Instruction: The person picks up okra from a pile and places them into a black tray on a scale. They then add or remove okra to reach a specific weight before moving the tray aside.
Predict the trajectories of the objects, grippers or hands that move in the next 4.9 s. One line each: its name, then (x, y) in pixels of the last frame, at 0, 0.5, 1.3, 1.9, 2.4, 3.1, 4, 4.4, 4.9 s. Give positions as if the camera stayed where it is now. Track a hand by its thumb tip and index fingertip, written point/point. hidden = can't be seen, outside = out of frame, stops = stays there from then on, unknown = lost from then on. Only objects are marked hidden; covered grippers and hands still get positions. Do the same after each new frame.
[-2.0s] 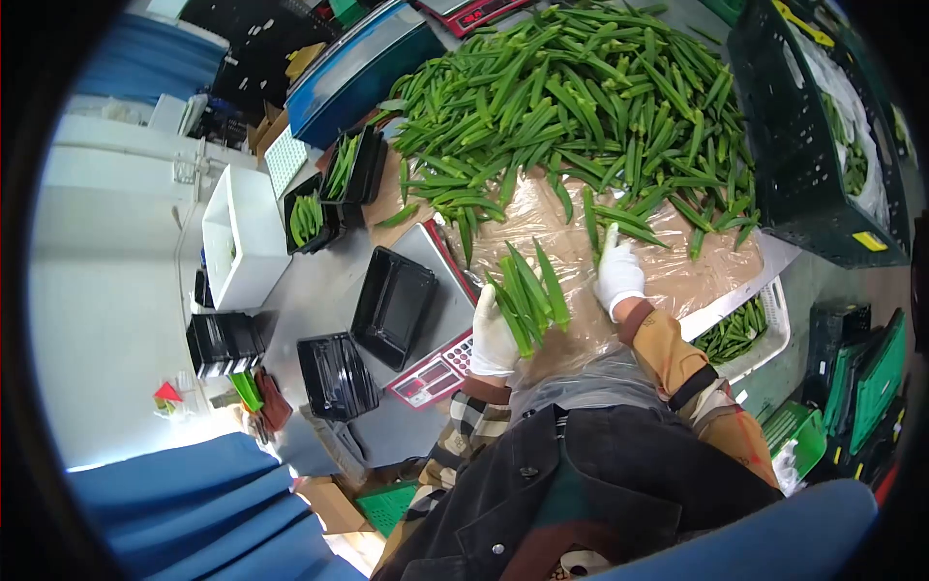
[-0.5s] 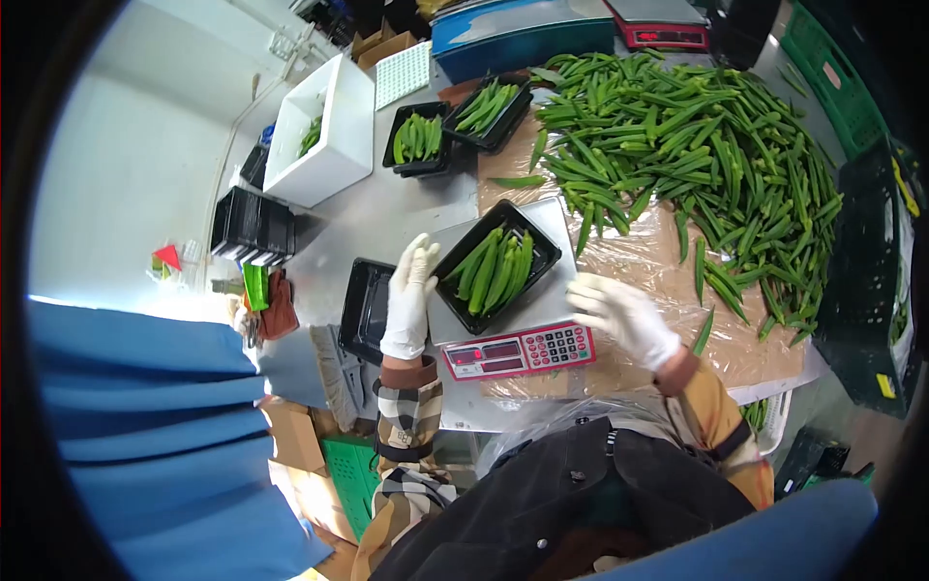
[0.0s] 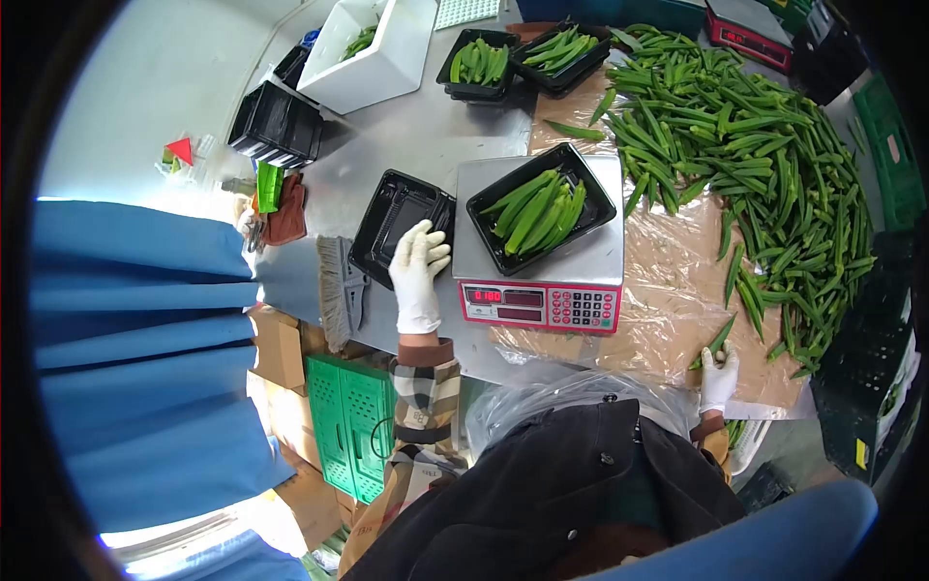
black plastic tray: (540, 208) (529, 175) (429, 116) stops
black plastic tray: (399, 225) (399, 225) (399, 225) (353, 213) (506, 222) (512, 201) stops
bunch of green okra: (539, 212) (527, 178) (427, 115) stops
green okra pod: (716, 341) (718, 332) (721, 330) (759, 329) (769, 294) (763, 248) (776, 424) hidden hidden
left hand: (420, 236)/(426, 224) (482, 211)/(486, 204) (419, 131)/(414, 117) (360, 241)/(358, 235) (538, 259)/(540, 239) (702, 195)/(702, 170) (742, 238)/(745, 218) (729, 248)/(732, 227) (736, 252)/(735, 226)
right hand: (707, 352)/(725, 344) (708, 345)/(720, 340) (707, 342)/(723, 341) (739, 332)/(752, 325) (749, 303)/(759, 295) (737, 263)/(745, 258) (767, 437)/(773, 431) (811, 390)/(819, 385) (815, 320)/(817, 310)

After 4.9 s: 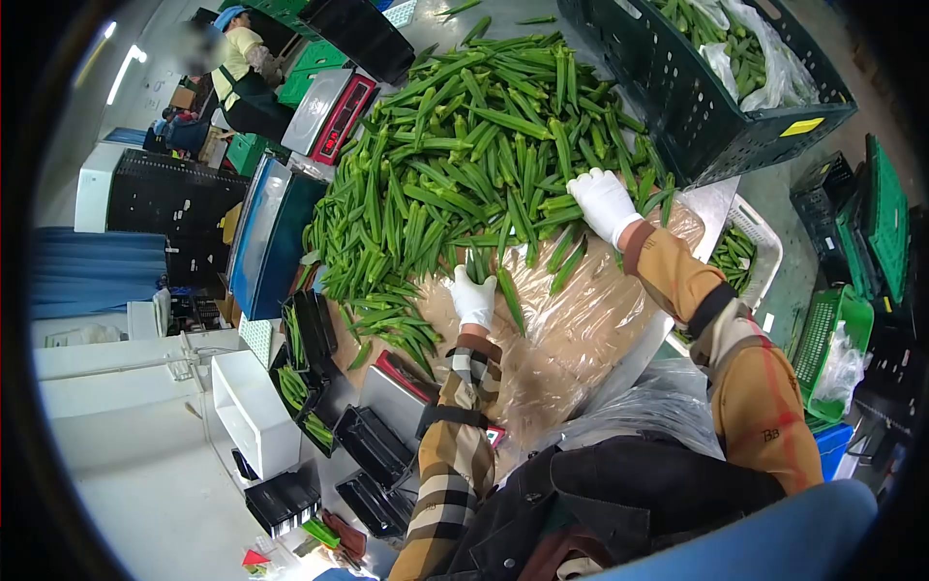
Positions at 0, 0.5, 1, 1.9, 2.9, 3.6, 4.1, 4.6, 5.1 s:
black plastic tray: (374, 444) (374, 444) (374, 444) (374, 444) (374, 444) (374, 444) (376, 441) (296, 447) (308, 449)
bunch of green okra: (478, 266) (507, 277) (560, 243) (524, 338) (371, 450) (371, 450) (374, 444) (296, 448) (310, 450)
left hand: (489, 278)/(464, 269) (530, 291)/(511, 277) (573, 262)/(553, 242) (529, 354)/(504, 321) (342, 515)/(349, 511) (380, 487)/(367, 483) (389, 480)/(387, 474) (309, 477)/(308, 473) (319, 476)/(317, 473)
right hand: (590, 198)/(580, 192) (620, 221)/(622, 189) (595, 222)/(590, 207) (525, 333)/(520, 322) (420, 345)/(415, 327) (410, 398)/(408, 396) (407, 457)/(410, 456) (464, 414)/(462, 412) (469, 407)/(465, 403)

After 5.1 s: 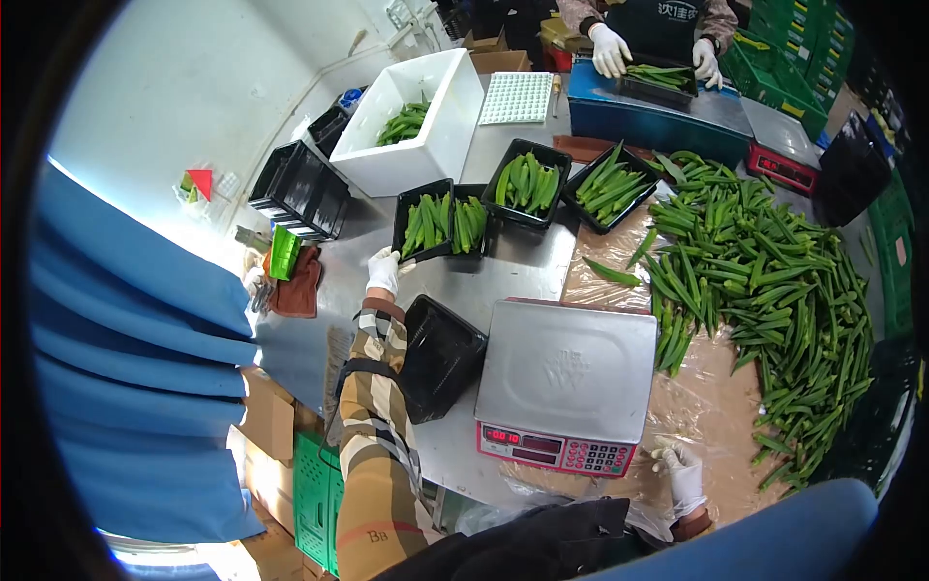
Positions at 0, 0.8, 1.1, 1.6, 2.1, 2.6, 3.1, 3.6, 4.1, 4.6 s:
black plastic tray: (425, 221) (406, 240) stops
black plastic tray: (438, 356) (438, 356) (438, 356) (438, 356) (438, 356) (438, 356) (438, 356) (429, 358) (577, 381) (565, 376)
bunch of green okra: (427, 224) (410, 242) stops
green okra pod: hidden hidden hidden hidden (449, 227) (444, 319) (713, 471) hidden hidden hidden
green okra pod: hidden hidden hidden (690, 298) (599, 315) (467, 203) (467, 203) hidden hidden hidden
left hand: (396, 251)/(400, 246) (395, 236)/(391, 229) (481, 232)/(473, 230) (473, 235)/(467, 233) (443, 260)/(447, 256) (451, 358)/(449, 350) (446, 380)/(441, 365) (430, 379)/(427, 373) (586, 442)/(595, 430) (786, 321)/(786, 279)
right hand: (665, 451)/(659, 441) (692, 383)/(688, 375) (690, 300)/(703, 273) (686, 311)/(700, 299) (603, 310)/(598, 320) (494, 317)/(492, 311) (718, 461)/(713, 458) (733, 538)/(740, 533) (777, 465)/(786, 452) (799, 332)/(822, 305)

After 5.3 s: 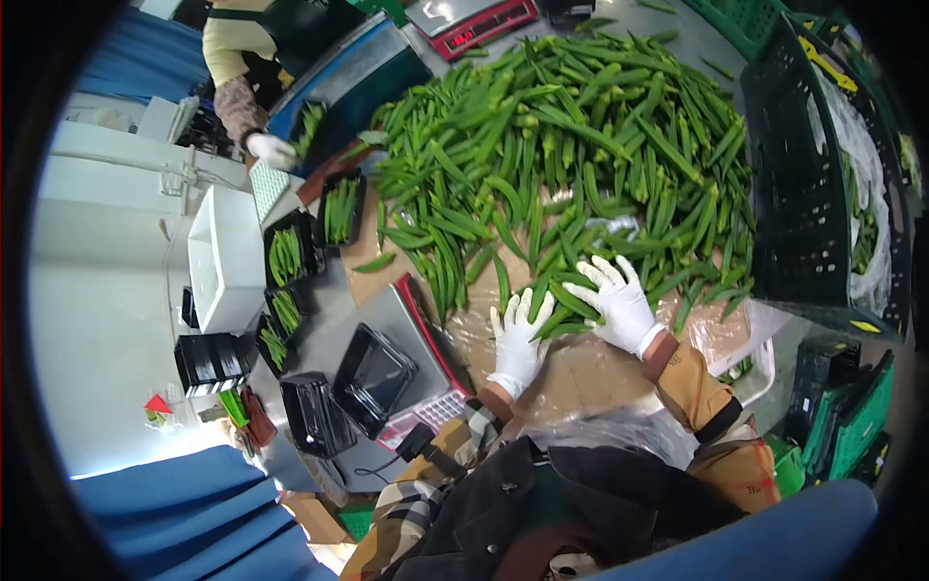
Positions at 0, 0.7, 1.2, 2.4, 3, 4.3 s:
bunch of green okra: hidden (525, 357) (526, 356) (542, 353) (424, 401) (329, 419)
left hand: (547, 337)/(549, 294) (509, 384)/(514, 378) (520, 378)/(502, 352) (549, 379)/(548, 350) (434, 429)/(424, 376) (335, 417)/(320, 400)
right hand: (593, 319)/(571, 281) (644, 388)/(647, 345) (599, 384)/(596, 362) (628, 377)/(629, 340) (444, 421)/(440, 386) (624, 369)/(625, 360)

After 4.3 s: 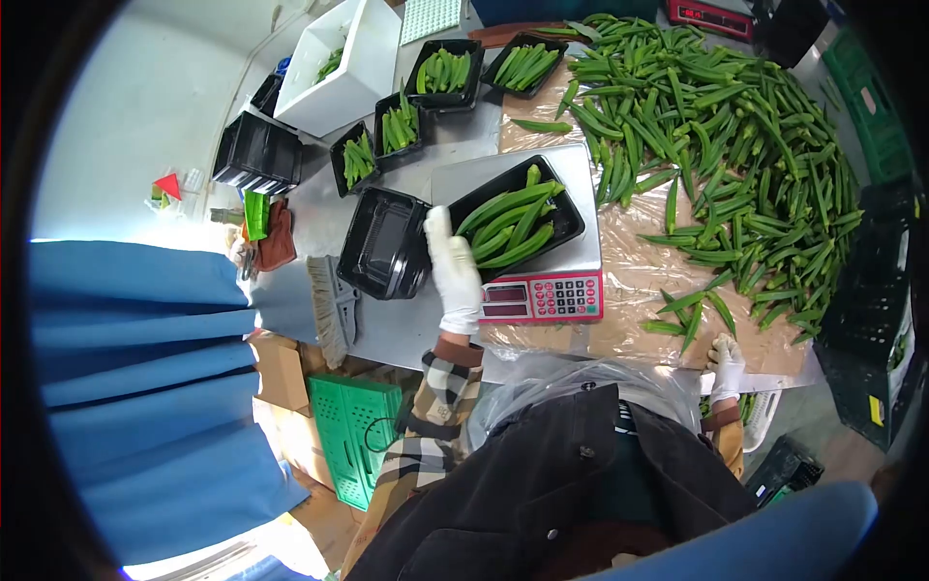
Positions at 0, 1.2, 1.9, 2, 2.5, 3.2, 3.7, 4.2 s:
black plastic tray: (515, 219) (515, 219) (530, 117) (528, 88) (534, 68) stops
black plastic tray: (385, 243) (385, 243) (385, 243) (385, 243) (385, 243) (364, 230) (493, 223) (483, 224)
bunch of green okra: (511, 222) (511, 222) (533, 112) (531, 83) (535, 67) stops
bunch of green okra: hidden hidden hidden hidden hidden (725, 319) (673, 306) (740, 270)
green okra pod: (691, 325) (654, 335) (686, 295) (687, 297) (724, 310) hidden hidden hidden
left hand: (462, 238)/(446, 213) (641, 333)/(654, 301) (494, 154)/(499, 153) (501, 120)/(503, 122) (472, 117)/(467, 103) (364, 249)/(366, 246) (559, 276)/(571, 249) (683, 278)/(692, 259)
right hand: (718, 340)/(718, 335) (677, 317)/(653, 311) (692, 304)/(678, 301) (690, 309)/(682, 303) (728, 326)/(739, 315) (714, 332)/(728, 317) (682, 332)/(694, 314) (738, 281)/(768, 262)

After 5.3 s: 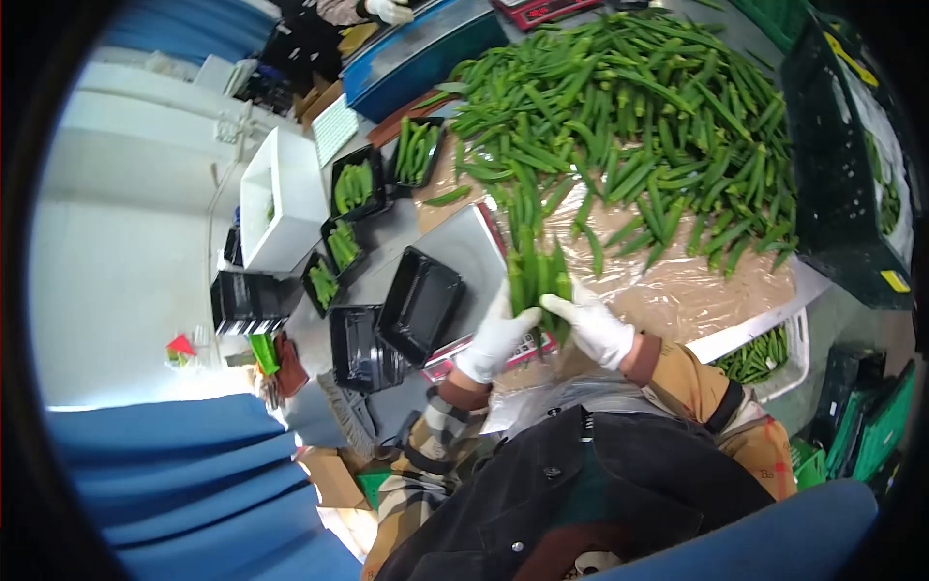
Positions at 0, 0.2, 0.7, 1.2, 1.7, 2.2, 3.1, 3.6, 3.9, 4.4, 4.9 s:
black plastic tray: (421, 305) (421, 305) (421, 305) (414, 304) (457, 285) (445, 289) (445, 289) (431, 230) (405, 157) (414, 150) (414, 150)
black plastic tray: (361, 347) (361, 347) (361, 347) (361, 347) (361, 347) (361, 347) (361, 347) (361, 347) (361, 347) (361, 347) (344, 337)
bunch of green okra: (539, 288) (426, 288) (414, 304) (419, 303) (458, 285) (439, 291) (439, 291) (430, 233) (404, 156) (414, 150) (414, 150)
green okra pod: (592, 247) (592, 247) (585, 246) (613, 231) (608, 244) (439, 311) hidden hidden hidden hidden hidden
green okra pod: hidden hidden hidden hidden hidden hidden (538, 255) (581, 246) (630, 269) (640, 272) (650, 292)
left hand: (539, 315)/(530, 266) (430, 322)/(420, 267) (348, 328)/(339, 309) (398, 349)/(376, 335) (422, 328)/(402, 306) (393, 342)/(378, 329) (397, 341)/(388, 329) (414, 275)/(416, 267) (403, 189)/(400, 188) (348, 295)/(340, 284) (342, 363)/(344, 361)
right hand: (544, 300)/(538, 272) (429, 309)/(439, 280) (587, 252)/(594, 234) (614, 251)/(618, 238) (634, 240)/(627, 230) (469, 301)/(455, 281) (521, 263)/(516, 236) (577, 256)/(567, 228) (620, 274)/(620, 252) (627, 275)/(622, 270) (647, 300)/(640, 282)

